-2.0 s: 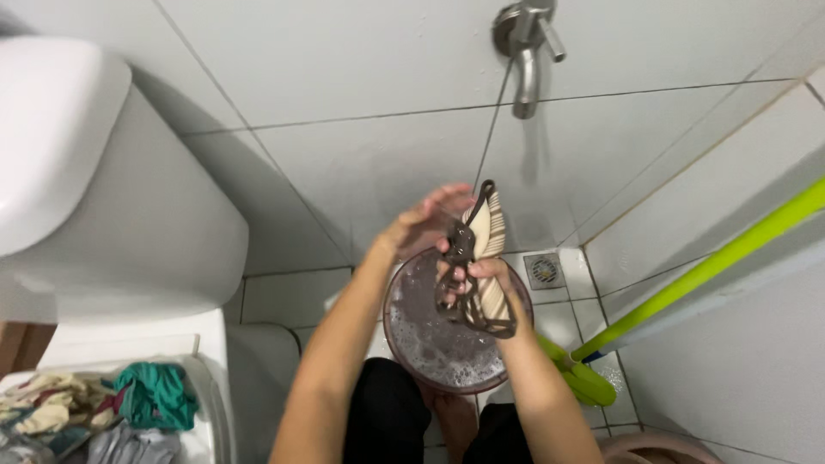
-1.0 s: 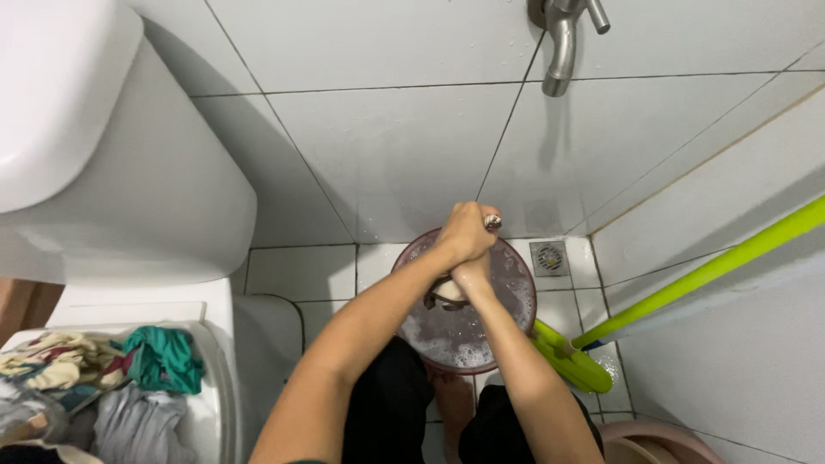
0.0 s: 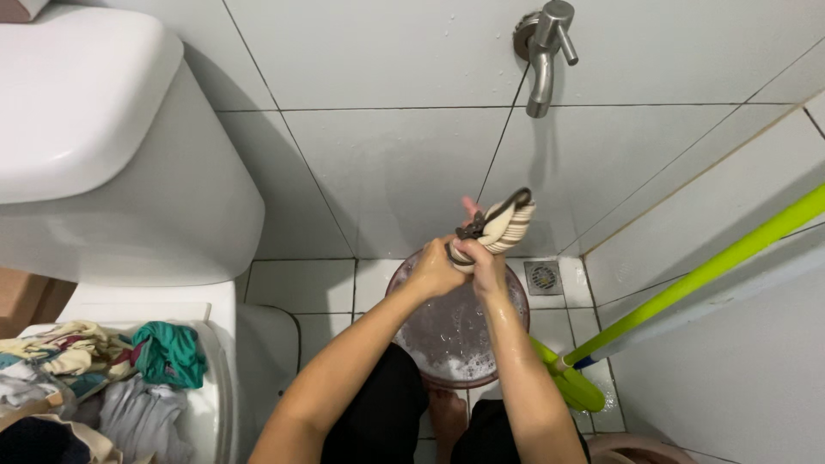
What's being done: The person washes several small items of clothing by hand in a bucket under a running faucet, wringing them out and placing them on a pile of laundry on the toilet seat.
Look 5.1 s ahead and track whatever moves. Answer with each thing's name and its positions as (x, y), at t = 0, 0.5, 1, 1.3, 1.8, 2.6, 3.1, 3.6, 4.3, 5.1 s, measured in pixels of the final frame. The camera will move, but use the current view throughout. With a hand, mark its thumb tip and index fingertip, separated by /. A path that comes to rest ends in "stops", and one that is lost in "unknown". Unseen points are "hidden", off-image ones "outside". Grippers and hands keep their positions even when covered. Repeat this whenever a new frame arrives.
beige and brown striped bra: (491, 233) (473, 252) (499, 236) (504, 238) (490, 225) (459, 243) (268, 328) hidden outside outside
left hand: (476, 273)/(469, 238) (476, 309)/(476, 296) (477, 289)/(468, 261) (463, 277)/(492, 257) (468, 265)/(464, 235) (449, 299)/(429, 227) (345, 326)/(287, 162) unknown
right hand: (466, 244)/(469, 210) (458, 274)/(449, 254) (480, 238)/(476, 228) (505, 225)/(491, 222) (469, 237)/(471, 215) (443, 243)/(459, 221) (410, 303)/(327, 178) outside outside outside

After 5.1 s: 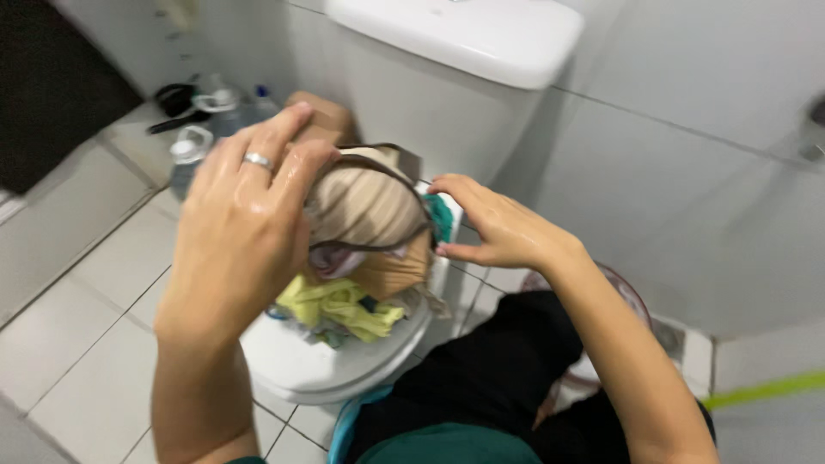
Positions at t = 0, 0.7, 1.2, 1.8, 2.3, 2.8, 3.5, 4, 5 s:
small mauve wash basin: (596, 316) (596, 316) (596, 316) (596, 316) (608, 343) (585, 351) (582, 358) (562, 363) (553, 367)
left hand: (302, 202)/(328, 149) (763, 401)/(803, 376) (775, 447)/(797, 430) (567, 341)/(568, 335) (569, 383)/(573, 380) (555, 320)/(568, 304) (546, 303)/(549, 297) (534, 305)/(535, 300) (540, 302)/(542, 296)
right hand: (439, 253)/(431, 186) outside outside (691, 446)/(692, 445) (623, 400)/(641, 398) (619, 394)/(645, 398) (628, 415)/(641, 415) (607, 420)/(620, 423) (575, 428)/(583, 434)

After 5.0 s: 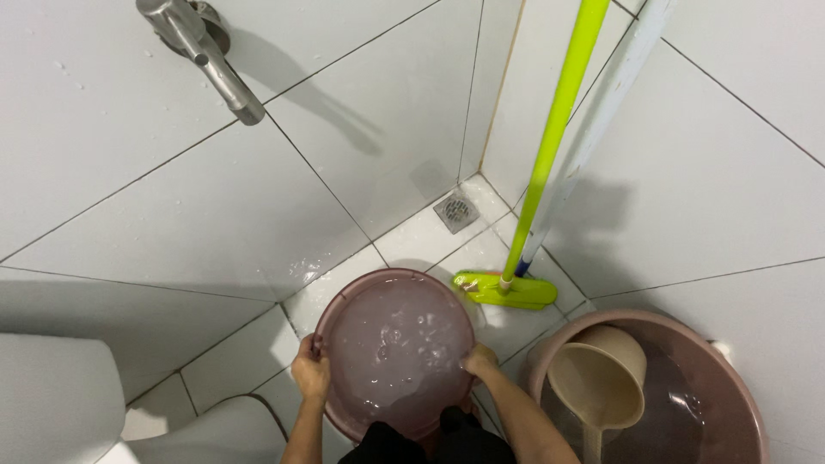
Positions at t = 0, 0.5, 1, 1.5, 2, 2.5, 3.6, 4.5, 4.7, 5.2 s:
small mauve wash basin: (394, 354) (400, 355) (400, 354) (400, 352) (399, 351) (396, 349) (389, 342) stops
left hand: (320, 345)/(316, 336) (328, 339)/(322, 331) (329, 336)/(322, 328) (329, 333)/(323, 326) (328, 333)/(322, 324) (325, 329)/(321, 322) (318, 322)/(313, 313) stops
right hand: (457, 362)/(467, 350) (461, 362)/(467, 362) (459, 366)/(466, 367) (457, 367)/(466, 370) (454, 367)/(467, 370) (450, 368)/(465, 368) (449, 361)/(453, 357) (445, 365)/(455, 357) (444, 365)/(453, 354) (442, 362)/(451, 350)

